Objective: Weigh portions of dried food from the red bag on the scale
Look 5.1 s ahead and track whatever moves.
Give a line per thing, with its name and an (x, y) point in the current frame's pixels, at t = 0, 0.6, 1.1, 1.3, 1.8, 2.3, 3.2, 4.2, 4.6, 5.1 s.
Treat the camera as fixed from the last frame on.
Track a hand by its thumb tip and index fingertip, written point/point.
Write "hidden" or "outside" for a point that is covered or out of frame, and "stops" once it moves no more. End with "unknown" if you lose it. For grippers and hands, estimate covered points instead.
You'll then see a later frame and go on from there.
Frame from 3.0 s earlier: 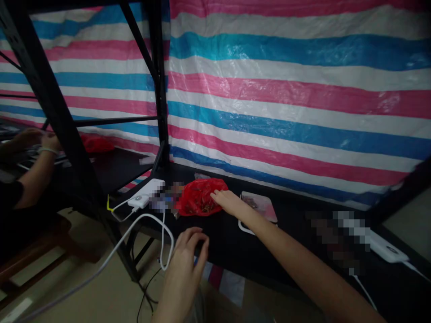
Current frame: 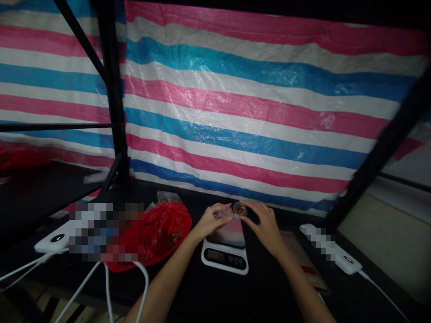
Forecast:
red plastic bag: (155, 233) (155, 233) (155, 233) (155, 233) (155, 233) (155, 233) (155, 233) (155, 233) (161, 235) (177, 252)
small clear plastic cup: (239, 209) (228, 202) (243, 203) (261, 228) (258, 236) (258, 236) (258, 236) (258, 236) (258, 236) hidden
small clear zip pouch of dried food: (224, 214) (221, 219) (223, 210) (227, 218) (225, 214) (226, 216) (222, 228) stops
left hand: (232, 219)/(233, 206) (229, 212)/(231, 208) (231, 216)/(230, 205) (235, 223)/(234, 208) (233, 219)/(232, 206) (234, 221)/(232, 209) (212, 203)/(213, 199) (210, 207)/(215, 208) (159, 222)/(157, 214) (142, 239)/(144, 228)
right hand: (242, 216)/(240, 203) (235, 205)/(226, 203) (247, 208)/(242, 198) (258, 229)/(260, 220) (270, 265)/(268, 262) (242, 215)/(241, 211) (270, 222)/(269, 217) (249, 214)/(251, 215) (239, 220)/(238, 218) (245, 220)/(245, 216)

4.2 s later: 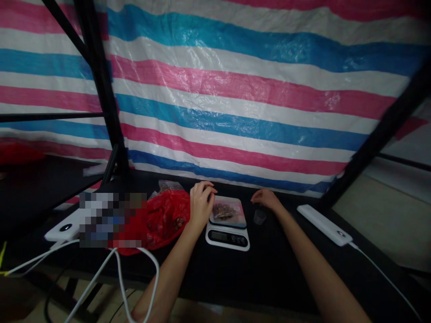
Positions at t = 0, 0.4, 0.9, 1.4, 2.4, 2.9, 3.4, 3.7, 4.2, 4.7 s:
red plastic bag: (158, 220) (166, 221) (182, 235) stops
left hand: (212, 194)/(217, 194) (163, 209)/(160, 202) (148, 225)/(149, 215) (167, 211)/(170, 208) (178, 186)/(174, 186) (225, 206)/(228, 204) (142, 245)/(149, 230) (148, 267)/(144, 251) (154, 263)/(155, 249) (152, 263)/(155, 248)
right hand: (250, 198)/(251, 199) (240, 204)/(239, 202) (246, 203)/(246, 200) (252, 208)/(250, 203) (250, 210)/(246, 206) (253, 209)/(249, 206) (250, 211)/(247, 205) (242, 211)/(240, 209) (240, 209)/(238, 206) (241, 203)/(235, 204)

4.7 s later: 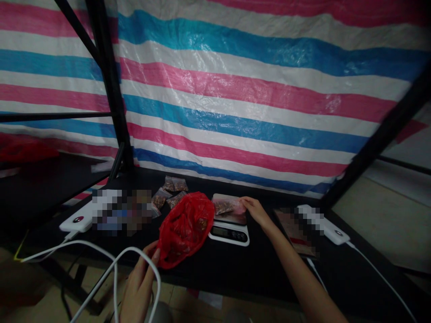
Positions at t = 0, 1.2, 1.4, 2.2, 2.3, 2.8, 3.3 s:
red plastic bag: (186, 229) (184, 228) (177, 233) (175, 228) (174, 226) (182, 212) (182, 214)
left hand: (159, 252)/(160, 240) (163, 245)/(163, 240) (161, 247)/(160, 241) (151, 237)/(149, 221) (150, 229)/(147, 213) (172, 212)/(169, 191) (170, 217)/(173, 233)
right hand: (241, 200)/(236, 201) (224, 219)/(223, 208) (199, 226)/(190, 219) (174, 244)/(172, 242) (175, 241)/(171, 239) (173, 228)/(173, 227) (182, 213)/(179, 209)

